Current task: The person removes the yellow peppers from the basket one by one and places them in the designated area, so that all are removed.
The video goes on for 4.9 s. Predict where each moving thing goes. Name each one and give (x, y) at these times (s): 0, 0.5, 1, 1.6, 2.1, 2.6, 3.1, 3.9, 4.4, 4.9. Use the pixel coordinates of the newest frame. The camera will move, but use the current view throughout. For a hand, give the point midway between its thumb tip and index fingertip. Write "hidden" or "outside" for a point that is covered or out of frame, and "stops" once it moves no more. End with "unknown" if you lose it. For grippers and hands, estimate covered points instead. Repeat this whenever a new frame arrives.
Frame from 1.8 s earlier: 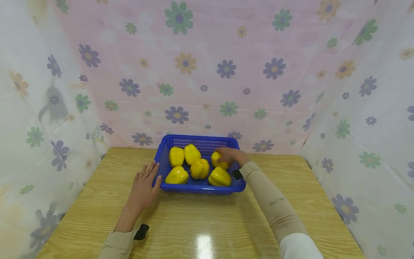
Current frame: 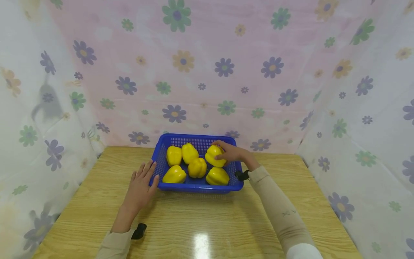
yellow bell pepper: (215, 156) (214, 155) (214, 159) (217, 162) (219, 164) (228, 168) (241, 167) (253, 166) (253, 169) (250, 168)
right hand: (217, 152) (216, 152) (216, 155) (220, 159) (224, 159) (235, 163) (250, 163) (263, 162) (261, 164) (258, 163)

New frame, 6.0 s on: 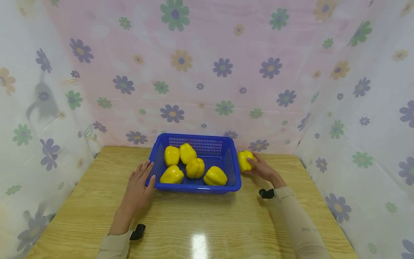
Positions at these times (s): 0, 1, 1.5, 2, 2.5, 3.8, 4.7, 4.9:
right hand: (252, 157) (249, 156) (250, 156) (252, 156) (250, 157) (244, 152) (227, 159) (224, 161)

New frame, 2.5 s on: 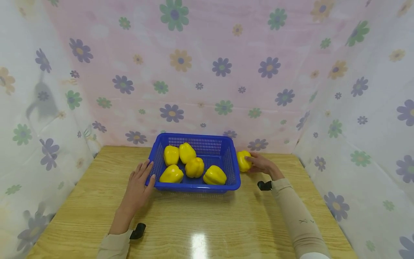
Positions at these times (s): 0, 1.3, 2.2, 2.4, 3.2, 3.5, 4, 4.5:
right hand: (249, 156) (243, 152) (226, 159) (224, 160) (217, 166) (216, 165) (216, 169) (212, 173)

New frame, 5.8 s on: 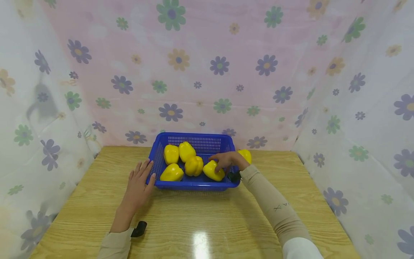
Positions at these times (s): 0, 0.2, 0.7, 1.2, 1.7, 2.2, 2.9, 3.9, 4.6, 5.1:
yellow bell pepper: (214, 170) (214, 170) (213, 169) (213, 169) (215, 165) (213, 165) (217, 167) (222, 172) (225, 177) (231, 180)
right hand: (215, 167) (215, 167) (213, 166) (213, 166) (216, 162) (215, 160) (220, 161) (228, 165) (232, 170) (238, 174)

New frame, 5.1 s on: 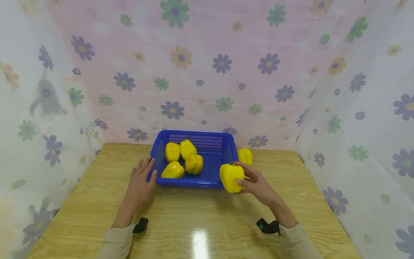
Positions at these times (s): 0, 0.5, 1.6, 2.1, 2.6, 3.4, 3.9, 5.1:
yellow bell pepper: (232, 178) (239, 184) (259, 182) (262, 179) (265, 171) (261, 160) (259, 159) (258, 157)
right hand: (240, 172) (248, 178) (268, 176) (271, 174) (272, 166) (269, 156) (265, 154) (266, 153)

